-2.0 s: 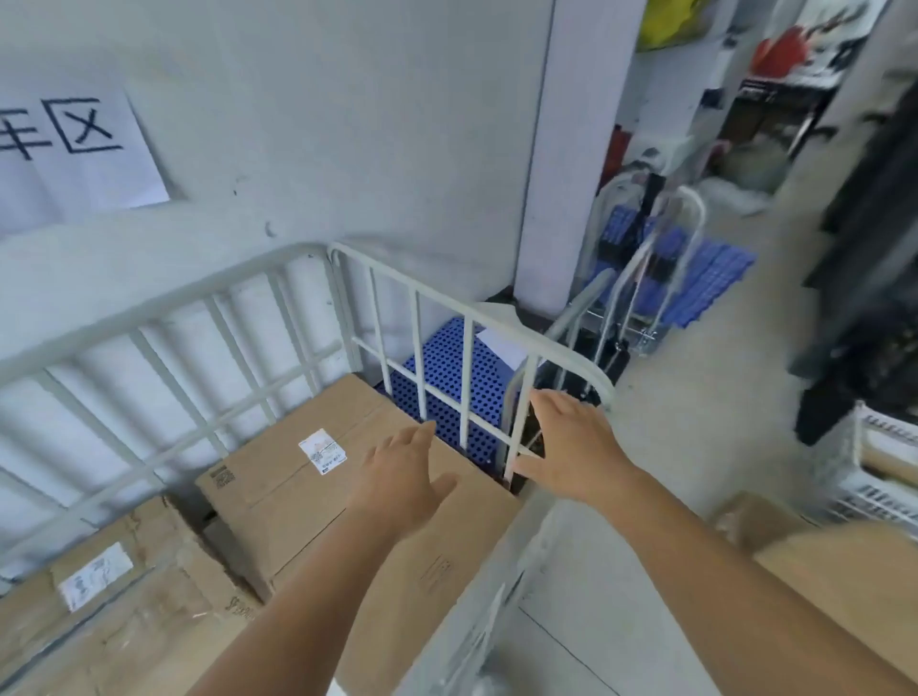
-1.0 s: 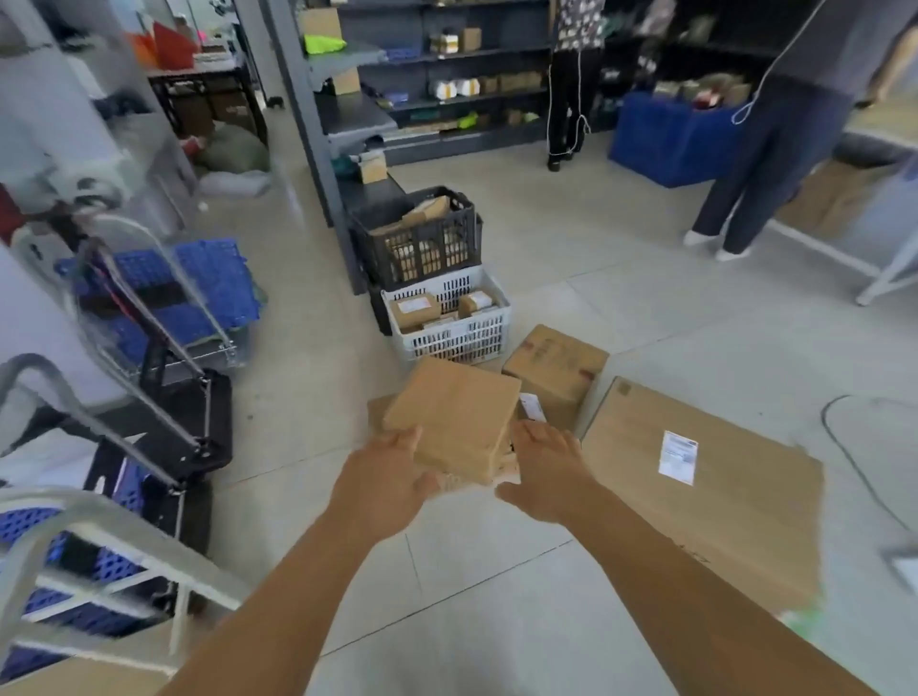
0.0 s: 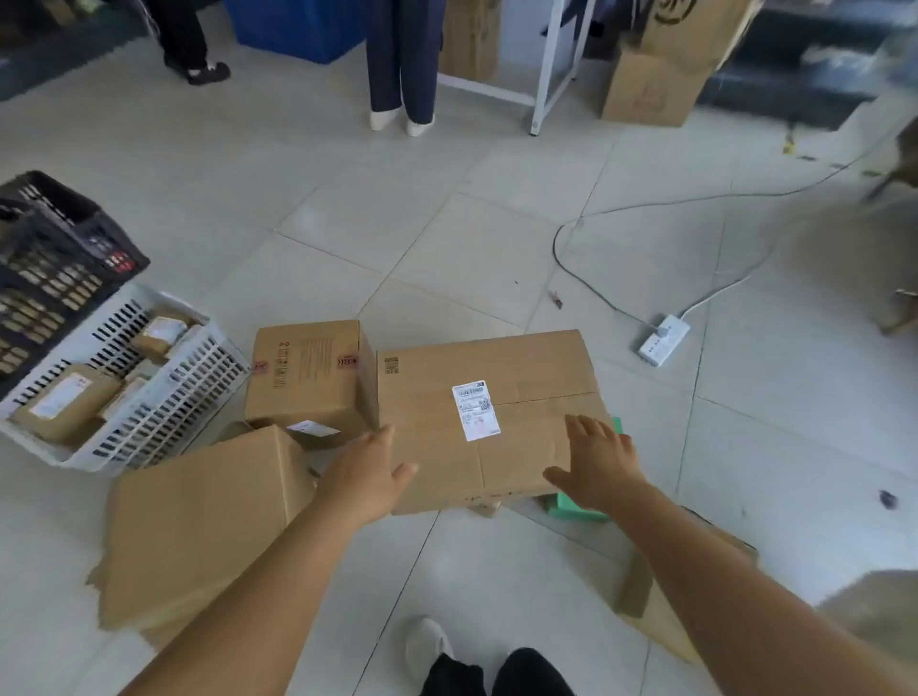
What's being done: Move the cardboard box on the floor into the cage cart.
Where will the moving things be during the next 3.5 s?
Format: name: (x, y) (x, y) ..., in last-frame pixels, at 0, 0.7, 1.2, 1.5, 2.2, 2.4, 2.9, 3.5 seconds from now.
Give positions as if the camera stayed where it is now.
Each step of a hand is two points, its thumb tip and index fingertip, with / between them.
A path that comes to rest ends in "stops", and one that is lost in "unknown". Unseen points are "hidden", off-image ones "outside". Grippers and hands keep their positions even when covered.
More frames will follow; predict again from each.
large cardboard box with white shipping label: (491, 419) (491, 419) (496, 420) (498, 422) (486, 407) (469, 414) (351, 485) outside
left hand: (415, 456)/(391, 419) (428, 426)/(401, 400) (415, 430)/(371, 408) (420, 433)/(378, 410) (381, 445)/(315, 413) (338, 478)/(246, 444) outside unknown
right hand: (543, 461)/(569, 409) (574, 416)/(594, 386) (566, 414)/(595, 383) (573, 415)/(595, 388) (591, 393)/(614, 360) (596, 389)/(620, 342) (529, 384)/(545, 305) outside/(104, 478)

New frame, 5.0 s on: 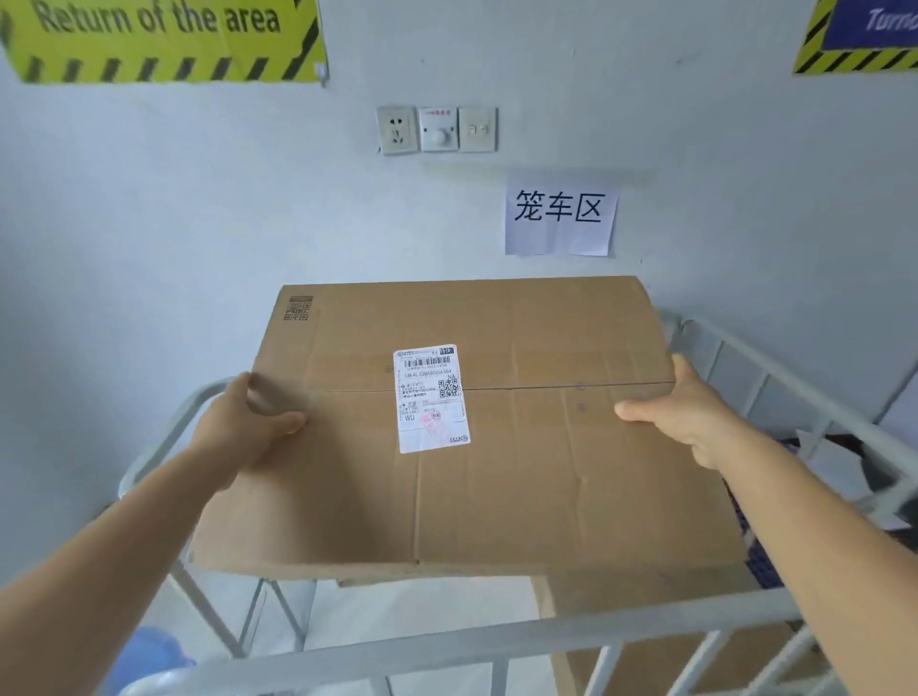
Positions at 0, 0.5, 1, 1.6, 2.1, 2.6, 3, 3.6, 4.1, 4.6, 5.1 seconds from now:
large cardboard box with white shipping label: (462, 409) (427, 457) (420, 533) (412, 588) (415, 608) (417, 608) (428, 582) (428, 582) (428, 582) (428, 582) hidden
left hand: (305, 414)/(260, 385) (304, 484)/(265, 462) (314, 561)/(294, 541) (322, 619)/(296, 605) (334, 642)/(307, 627) (342, 634)/(308, 620) (381, 597)/(369, 570) (474, 520)/(467, 486) (579, 512)/(585, 469) outside/(872, 673) outside
right hand: (611, 410)/(653, 365) (532, 452)/(550, 425) (512, 528)/(542, 496) (494, 589)/(526, 566) (495, 612)/(527, 588) (492, 613)/(525, 585) (476, 589)/(486, 548) (535, 524)/(546, 479) (638, 537)/(688, 492) outside unknown

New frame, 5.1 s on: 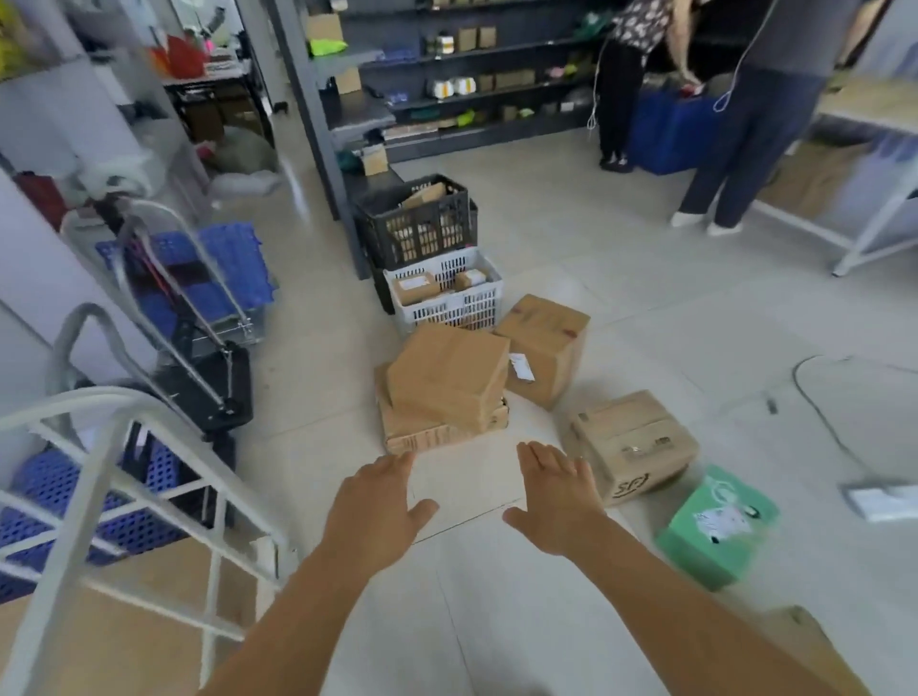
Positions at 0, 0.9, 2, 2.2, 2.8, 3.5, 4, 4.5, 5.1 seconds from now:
plain brown cardboard box: (449, 373) (449, 373) (449, 373) (449, 373) (458, 369) (422, 306) (354, 232) (235, 187) outside
left hand: (437, 488)/(412, 439) (514, 359)/(497, 338) (424, 319)/(409, 309) (423, 335)/(408, 326) (423, 355)/(406, 344) (382, 308)/(364, 303) (310, 244)/(279, 240) (181, 188)/(118, 201) outside
right hand: (501, 500)/(521, 432) (570, 378)/(593, 352) (491, 326)/(514, 320) (487, 343)/(511, 339) (478, 376)/(504, 369) (449, 300)/(470, 290) (395, 221)/(407, 202) (284, 172)/(293, 144) (18, 209)/(15, 165)

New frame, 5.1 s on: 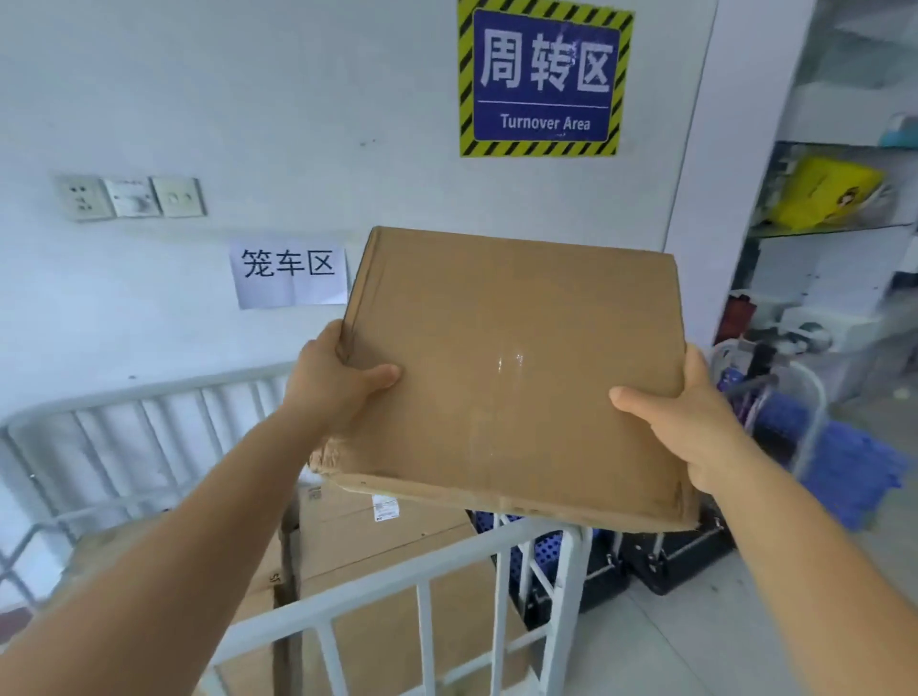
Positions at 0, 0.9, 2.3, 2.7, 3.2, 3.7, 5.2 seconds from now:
plain brown cardboard box: (512, 373) (203, 420) (79, 510) (102, 519) (103, 512) (65, 492) hidden
left hand: (401, 368)/(367, 342) (98, 438)/(54, 434) (8, 538)/outside (35, 545)/(1, 540) (39, 549)/(7, 538) (65, 521)/(56, 490) outside/(465, 660)
right hand: (606, 388)/(653, 350) (281, 400)/(319, 364) (146, 506)/(189, 483) (163, 518)/(203, 492) (161, 517)/(199, 494) (139, 511)/(172, 471) outside

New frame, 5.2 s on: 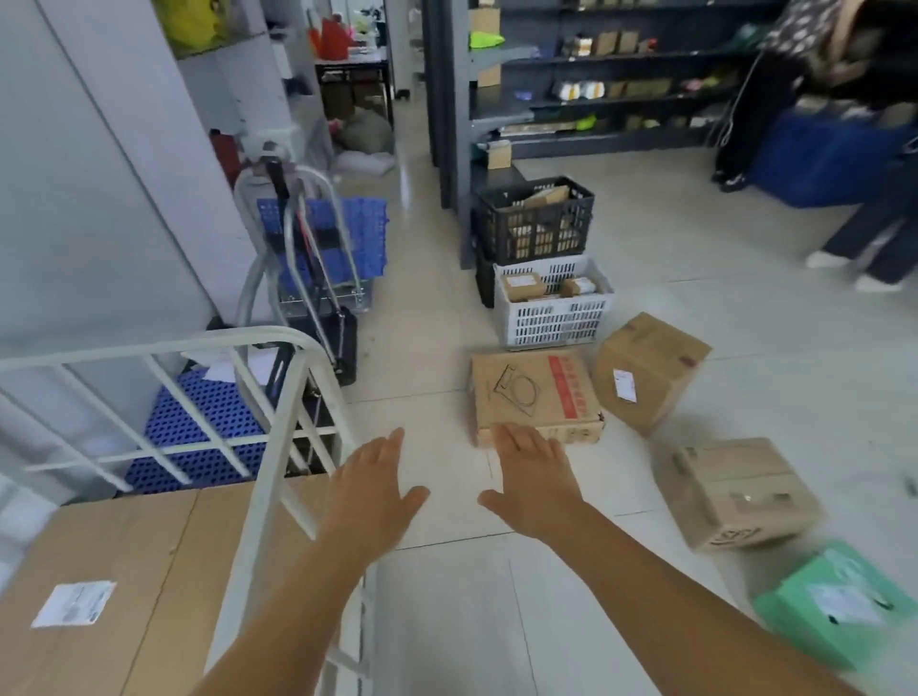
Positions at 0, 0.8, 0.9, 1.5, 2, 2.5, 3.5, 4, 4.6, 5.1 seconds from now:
induction cooker box with red stripe: (535, 393) (535, 393) (535, 393) (535, 393) (535, 393) (535, 393) (538, 374) (534, 295) (529, 222) (468, 169)
left hand: (426, 475)/(396, 415) (526, 390)/(516, 359) (529, 373)/(519, 344) (520, 316)/(507, 299) (507, 338)/(496, 326) (501, 389)/(486, 376) (495, 379)/(479, 365) (487, 304)/(465, 289) (476, 235)/(441, 214) (406, 191)/(344, 159)
right hand: (477, 485)/(494, 414) (614, 410)/(641, 372) (623, 389)/(646, 354) (598, 325)/(616, 305) (589, 347)/(604, 332) (582, 393)/(594, 380) (578, 382)/(596, 365) (580, 298)/(604, 279) (590, 213)/(608, 194) (540, 159)/(551, 124)

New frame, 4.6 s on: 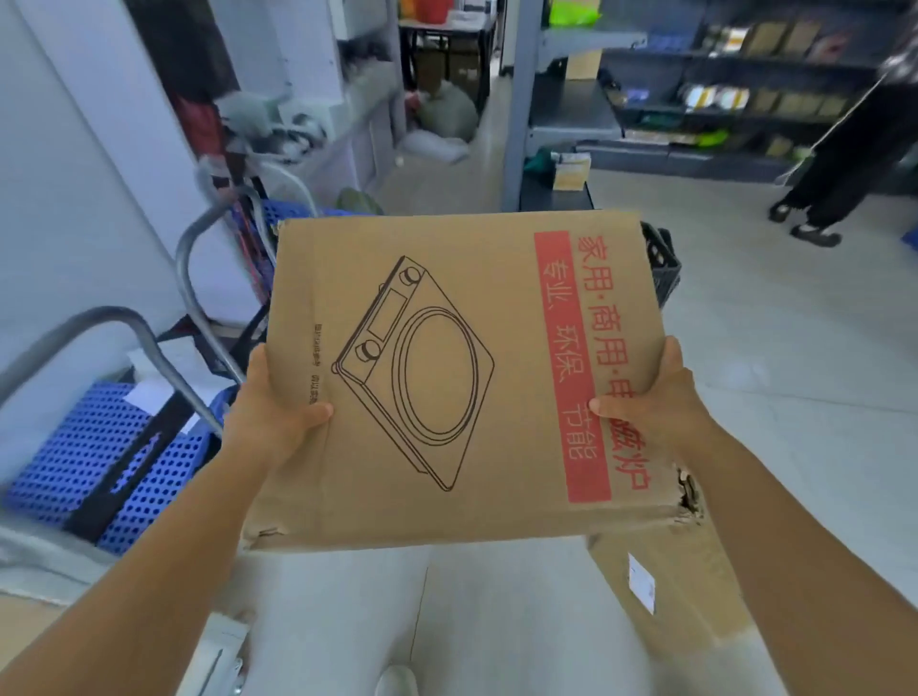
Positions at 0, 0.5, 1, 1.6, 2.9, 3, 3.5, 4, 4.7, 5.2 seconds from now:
induction cooker box with red stripe: (466, 377) (201, 341) hidden hidden outside outside outside outside outside outside
left hand: (332, 403)/(279, 345) outside unknown
right hand: (584, 404)/(645, 351) (423, 333)/(500, 229) outside unknown

